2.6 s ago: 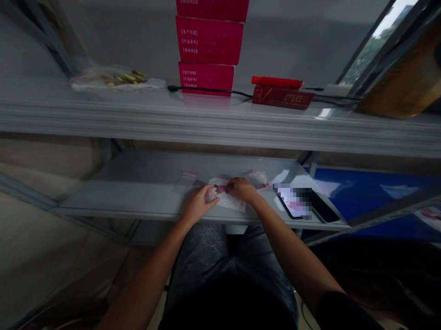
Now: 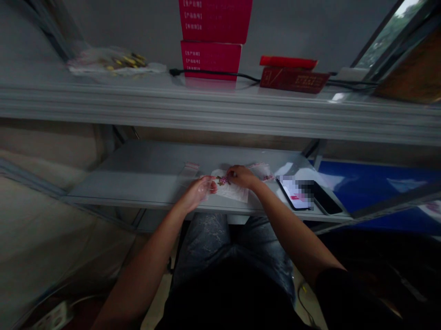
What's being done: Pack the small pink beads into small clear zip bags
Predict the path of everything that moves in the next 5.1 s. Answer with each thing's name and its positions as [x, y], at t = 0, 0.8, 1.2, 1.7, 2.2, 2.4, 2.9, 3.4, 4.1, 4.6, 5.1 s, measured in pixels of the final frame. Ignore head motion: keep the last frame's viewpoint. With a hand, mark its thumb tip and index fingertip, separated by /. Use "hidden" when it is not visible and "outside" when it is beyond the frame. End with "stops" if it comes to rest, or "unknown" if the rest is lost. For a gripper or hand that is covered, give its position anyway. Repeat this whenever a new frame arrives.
small clear zip bag: [204, 188] [203, 189] [203, 189] [214, 201] [238, 230] [235, 226] [233, 226] [233, 225] [232, 219] [229, 215] [232, 221]
left hand: [207, 177]/[214, 181] [207, 178]/[214, 181] [208, 178]/[215, 181] [210, 184]/[224, 189] [235, 215]/[244, 211] [238, 221]/[238, 217] [235, 218]/[233, 218] [234, 216]/[234, 217] [226, 209]/[225, 208] [223, 204]/[221, 203] [229, 209]/[227, 211]
right hand: [230, 177]/[227, 177] [229, 181]/[232, 183] [230, 179]/[229, 180] [234, 178]/[232, 182] [241, 218]/[237, 220] [242, 219]/[240, 223] [240, 220]/[238, 219] [239, 218]/[237, 218] [241, 213]/[240, 214] [241, 211]/[240, 212] [239, 215]/[238, 216]

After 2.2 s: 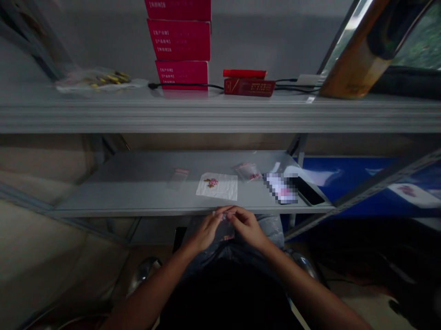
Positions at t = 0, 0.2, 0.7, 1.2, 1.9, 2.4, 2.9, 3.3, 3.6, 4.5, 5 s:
small clear zip bag: [225, 226] [223, 224] [221, 224] [222, 223] [220, 217] [218, 213] [220, 219] [218, 220] [218, 218] [243, 170] [248, 171]
left hand: [223, 213]/[231, 209] [227, 218]/[227, 215] [223, 216]/[222, 216] [222, 215]/[223, 215] [215, 209]/[215, 208] [211, 204]/[210, 204] [217, 208]/[216, 210] [211, 204]/[209, 205] [209, 204]/[209, 205] [216, 210]/[218, 212] [204, 199]/[208, 198]
right hand: [228, 215]/[225, 218] [229, 216]/[229, 221] [228, 217]/[226, 217] [227, 216]/[226, 217] [228, 211]/[228, 213] [228, 209]/[229, 210] [227, 213]/[227, 215] [227, 212]/[228, 214] [221, 217]/[226, 211] [248, 172]/[247, 167] [248, 191]/[236, 185]

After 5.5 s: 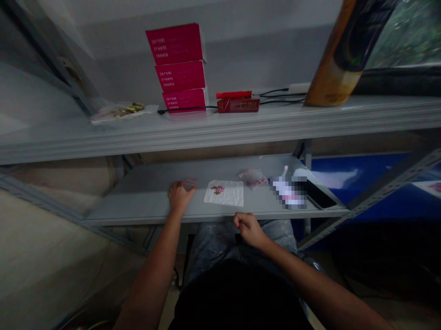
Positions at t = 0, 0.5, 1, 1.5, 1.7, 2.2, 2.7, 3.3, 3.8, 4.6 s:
small clear zip bag: [187, 185] [186, 184] [209, 208] [219, 231] [224, 237] hidden hidden [208, 201] [212, 205] [211, 205]
left hand: [193, 187]/[185, 184] [193, 183]/[186, 180] [213, 208]/[216, 203] [227, 237]/[230, 222] [229, 249]/[235, 232] [224, 240]/[231, 239] [223, 238]/[233, 233] [213, 188]/[214, 185] [219, 198]/[219, 188] [217, 198]/[217, 195]
right hand: [241, 229]/[240, 230] [241, 226]/[239, 227] [239, 220]/[233, 217] [223, 250]/[218, 237] [221, 259]/[216, 244] [222, 260]/[219, 247] [223, 254]/[216, 243] [228, 188]/[227, 187] stops

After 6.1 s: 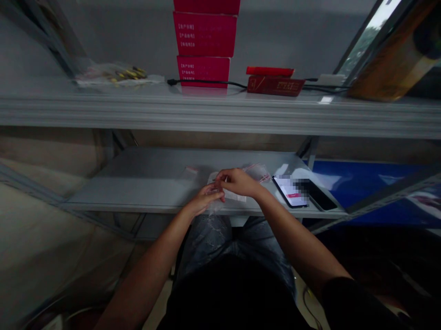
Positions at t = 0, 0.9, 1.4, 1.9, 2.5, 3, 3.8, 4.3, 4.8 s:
left hand: [223, 194]/[222, 191] [223, 193]/[222, 194] [221, 192]/[224, 188] [217, 187]/[221, 189] [213, 187]/[220, 187] [214, 183]/[224, 184] [217, 185]/[224, 187] [220, 188]/[224, 188] [218, 188]/[224, 188]
right hand: [222, 179]/[219, 181] [228, 171]/[223, 172] [229, 178]/[227, 179] [227, 182]/[225, 183] [224, 188]/[221, 186] [227, 182]/[227, 182] [226, 183]/[227, 183] [227, 171]/[224, 172] [230, 174]/[227, 176]

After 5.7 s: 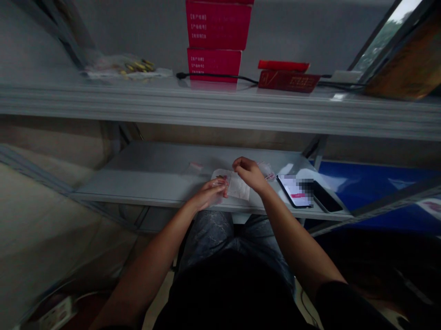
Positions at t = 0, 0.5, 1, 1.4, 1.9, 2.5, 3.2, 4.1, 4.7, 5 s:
small clear zip bag: [216, 193] [211, 192] [213, 192] [216, 193] [233, 203] [235, 215] [235, 215] [238, 220] [236, 215] [235, 214]
left hand: [224, 187]/[225, 185] [213, 178]/[222, 181] [219, 182]/[224, 183] [223, 185]/[225, 185] [230, 187]/[241, 191] [235, 203]/[239, 205] [232, 205]/[229, 207] [236, 209]/[234, 213] [228, 202]/[226, 205] [228, 202]/[225, 204]
right hand: [233, 168]/[229, 169] [227, 181]/[227, 182] [227, 176]/[226, 177] [230, 176]/[228, 179] [236, 214]/[233, 213] [235, 215]/[231, 221] [236, 217]/[232, 213] [240, 212]/[240, 214] [242, 209]/[243, 211] [243, 209]/[244, 211]

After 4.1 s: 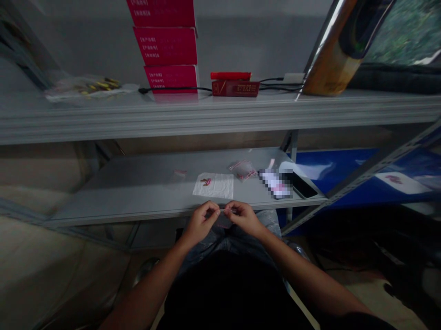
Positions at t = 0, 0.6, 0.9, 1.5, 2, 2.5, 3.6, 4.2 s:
small clear zip bag: [221, 220] [219, 215] [218, 215] [221, 215] [218, 213] [219, 212] [243, 171] [243, 171]
left hand: [219, 211]/[219, 214] [212, 205]/[211, 208] [212, 204]/[210, 207] [216, 208]/[214, 211] [212, 205]/[209, 206] [211, 202]/[209, 203] [181, 180]/[178, 176] [184, 178]/[173, 170]
right hand: [224, 212]/[225, 215] [226, 209]/[228, 211] [227, 209]/[229, 211] [226, 209]/[227, 211] [227, 206]/[230, 210] [226, 209]/[226, 204] [244, 187]/[241, 188] [232, 212]/[229, 215]

